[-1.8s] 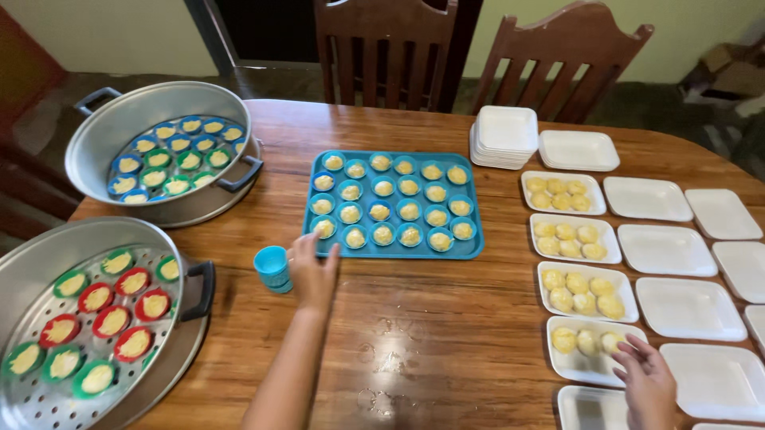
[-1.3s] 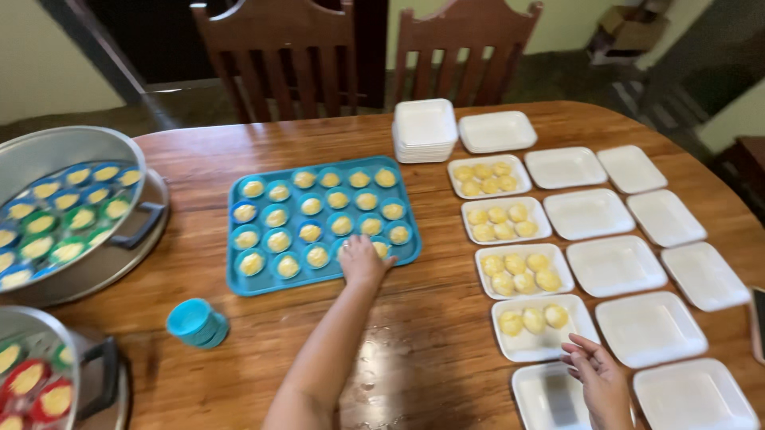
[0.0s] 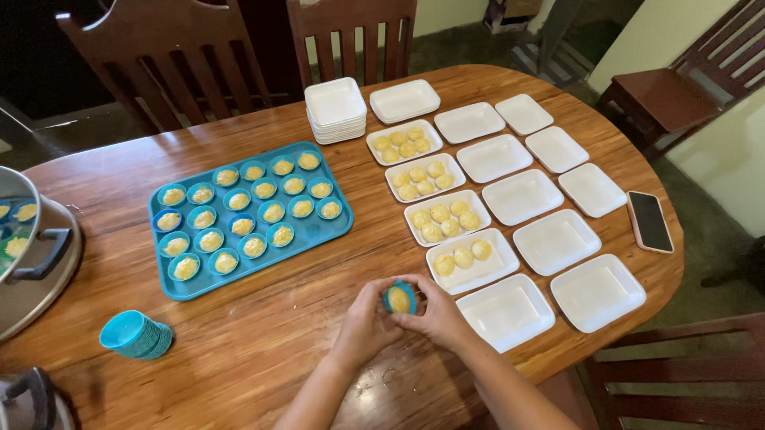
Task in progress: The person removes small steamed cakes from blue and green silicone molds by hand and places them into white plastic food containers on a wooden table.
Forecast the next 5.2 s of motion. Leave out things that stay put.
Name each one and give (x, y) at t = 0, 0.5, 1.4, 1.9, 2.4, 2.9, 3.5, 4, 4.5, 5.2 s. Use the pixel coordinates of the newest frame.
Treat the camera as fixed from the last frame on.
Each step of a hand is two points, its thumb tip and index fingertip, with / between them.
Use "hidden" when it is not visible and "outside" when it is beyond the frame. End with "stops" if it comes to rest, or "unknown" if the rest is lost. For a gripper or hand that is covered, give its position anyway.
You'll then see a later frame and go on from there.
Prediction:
teal silicone mold: (399, 299) (394, 314) (349, 322) (335, 327) (233, 335) (120, 328) stops
small yellow steamed cake: (398, 299) (405, 311) (467, 270) (460, 274) stops
teal silicone mold with cake: (282, 235) (282, 235) (282, 235) (282, 235) (282, 235) (282, 235) (285, 237) (349, 252) (385, 285) (379, 301)
left hand: (403, 323)/(394, 279) (412, 326)/(407, 295) (366, 340)/(350, 302) (353, 342)/(333, 308) (258, 334)/(220, 317) (153, 316)/(91, 325) (300, 246)/(268, 234) (352, 269)/(333, 238) (385, 310)/(380, 266) (390, 315)/(381, 281)
right hand: (391, 315)/(396, 279) (399, 313)/(395, 294) (458, 276)/(472, 250) (453, 284)/(476, 254) (469, 278)/(488, 253) (469, 262)/(482, 242) (494, 277)/(501, 259) (430, 282)/(432, 257) (378, 308)/(388, 264) (380, 319)/(380, 272)

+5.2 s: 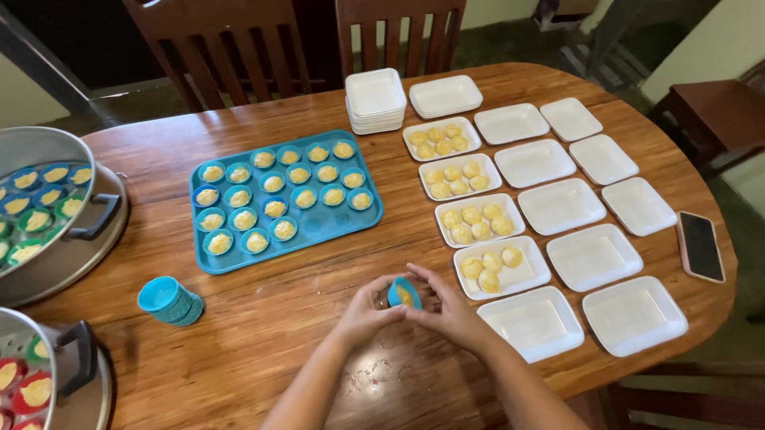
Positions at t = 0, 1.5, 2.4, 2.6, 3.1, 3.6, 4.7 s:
teal silicone mold with cake: (404, 295) (319, 223) stops
teal silicone mold: (285, 229) (307, 232) (371, 294) (383, 302) (377, 303) (343, 308) (252, 220)
small yellow steamed cake: (285, 229) (305, 230) (376, 289) (396, 297) (483, 297) (506, 272) hidden
left hand: (414, 310)/(407, 275) (315, 254)/(296, 226) (390, 306)/(382, 276) (403, 320)/(397, 282) (394, 325)/(385, 283) (356, 321)/(343, 286) (270, 226)/(230, 221)
right hand: (404, 312)/(408, 266) (324, 246)/(321, 217) (375, 295)/(375, 273) (391, 298)/(382, 283) (484, 290)/(470, 281) (491, 280)/(514, 251) (471, 285)/(467, 272)

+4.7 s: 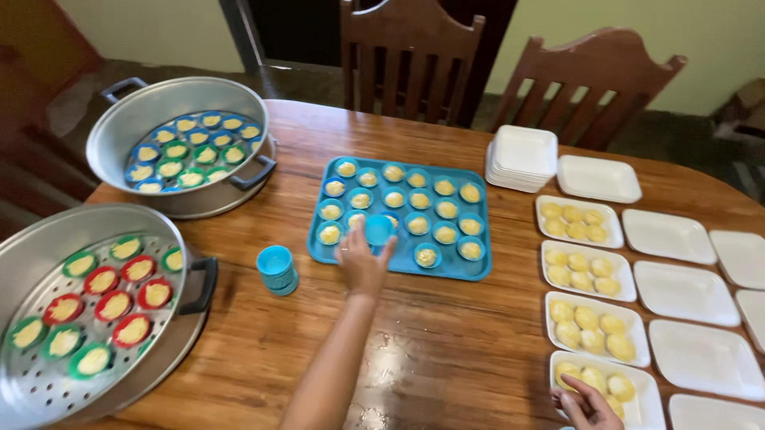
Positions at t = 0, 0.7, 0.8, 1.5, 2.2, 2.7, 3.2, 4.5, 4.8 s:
teal silicone mold: (379, 229) (275, 258) stops
teal silicone mold: hidden (361, 246) (362, 246) (479, 338) (488, 364) (469, 372) (449, 362) (425, 347) (420, 346)
small yellow steamed cake: hidden (361, 246) (362, 246) (477, 337) (488, 366) (483, 378) (516, 391) (640, 413) (639, 413)
left hand: (389, 240)/(357, 220) (376, 255)/(345, 239) (377, 255)/(347, 240) (465, 356)/(475, 310) (496, 386)/(496, 350) (479, 401)/(489, 360) (457, 388)/(463, 344) (426, 367)/(424, 325) (421, 365)/(419, 323)
right hand: (565, 394)/(564, 376) (560, 387)/(559, 369) (565, 394)/(564, 376) (460, 359)/(484, 312) (503, 363)/(506, 336) (476, 368)/(469, 345) (527, 385)/(506, 365) (635, 419)/(640, 407) (627, 418)/(646, 414)

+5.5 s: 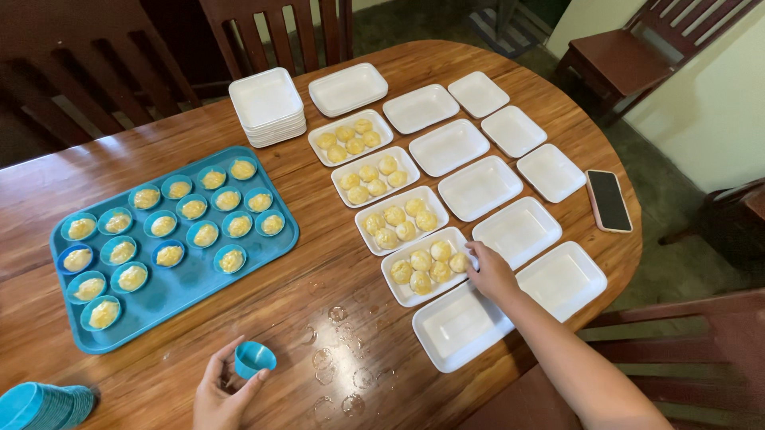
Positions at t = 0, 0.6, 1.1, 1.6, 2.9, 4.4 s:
teal silicone mold: (253, 360) (14, 415) (7, 414) stops
teal silicone mold: (103, 313) (103, 313) (103, 313) (115, 313) (341, 339) (256, 389)
small yellow steamed cake: (104, 313) (104, 313) (104, 313) (115, 313) (349, 336) (436, 325)
left hand: (268, 374)/(244, 339) (55, 401)/outside (87, 345)/(39, 347) (146, 307)/(91, 317) (366, 355)/(348, 317) (272, 400)/(245, 361)
right hand: (466, 268)/(465, 248) (462, 258)/(461, 246) (429, 271)/(425, 261) (437, 281)/(432, 270) (362, 329)/(356, 306) (440, 340)/(452, 302)

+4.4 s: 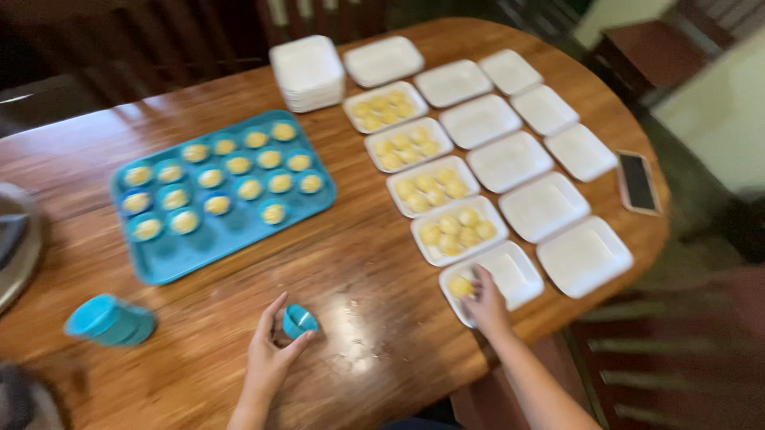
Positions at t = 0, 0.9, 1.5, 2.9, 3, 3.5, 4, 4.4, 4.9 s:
teal silicone mold: (299, 321) (87, 316) (87, 316) (87, 316) (87, 316) (87, 316) (87, 316) hidden hidden
teal silicone mold: (184, 222) (188, 221) (261, 264) (365, 329) (366, 332) (331, 329) (305, 330) (80, 301) (84, 317)
small yellow steamed cake: (184, 222) (186, 221) (260, 262) (380, 327) (387, 326) (489, 273) (477, 280) stops
left hand: (314, 332)/(290, 297) (209, 226)/(171, 221) (276, 273)/(247, 256) (385, 349)/(375, 313) (386, 350)/(373, 315) (349, 346)/(333, 308) (321, 347)/(300, 312) (102, 298)/(44, 302) (171, 229)/(141, 227)
right hand: (463, 300)/(477, 266) (393, 308)/(383, 291) (337, 299)/(330, 282) (382, 313)/(365, 306) (394, 314)/(374, 312) (479, 276)/(490, 257) (495, 280)/(497, 268) (452, 265)/(447, 254) (403, 289)/(393, 278)

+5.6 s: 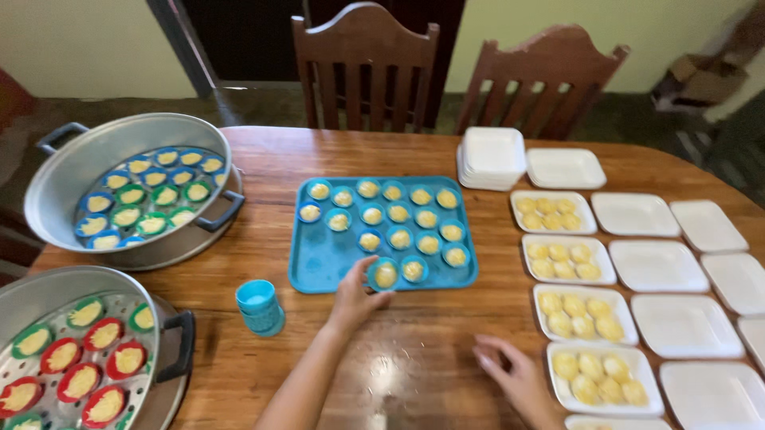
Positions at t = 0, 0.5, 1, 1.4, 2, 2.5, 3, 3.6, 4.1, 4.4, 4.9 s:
teal silicone mold with cake: (384, 275) (485, 369) (430, 330) (378, 272) stops
dark blue silicone mold: (369, 241) (369, 241) (369, 241) (369, 241) (388, 245) (489, 379) (481, 400) (475, 404) (479, 414) (465, 407) (425, 397)
small yellow steamed cake: (369, 241) (369, 241) (369, 241) (369, 241) (387, 246) (490, 379) (491, 401) (488, 405) (485, 412) outside outside
left hand: (392, 291)/(375, 257) (478, 394)/(485, 346) (438, 345)/(421, 302) (390, 270)/(360, 253) (397, 257)/(382, 238) (477, 401)/(496, 349) outside/(505, 375) outside/(498, 390) outside/(492, 395) outside/(470, 382) (428, 417)/(425, 370)
right hand: (483, 353)/(480, 334) (472, 385)/(487, 348) (522, 393)/(510, 370) (559, 396)/(547, 379) (536, 381)/(527, 367) (468, 400)/(490, 350) (471, 408)/(480, 371) (489, 395)/(480, 373) (492, 403)/(473, 389) outside/(571, 412) outside/(668, 426)

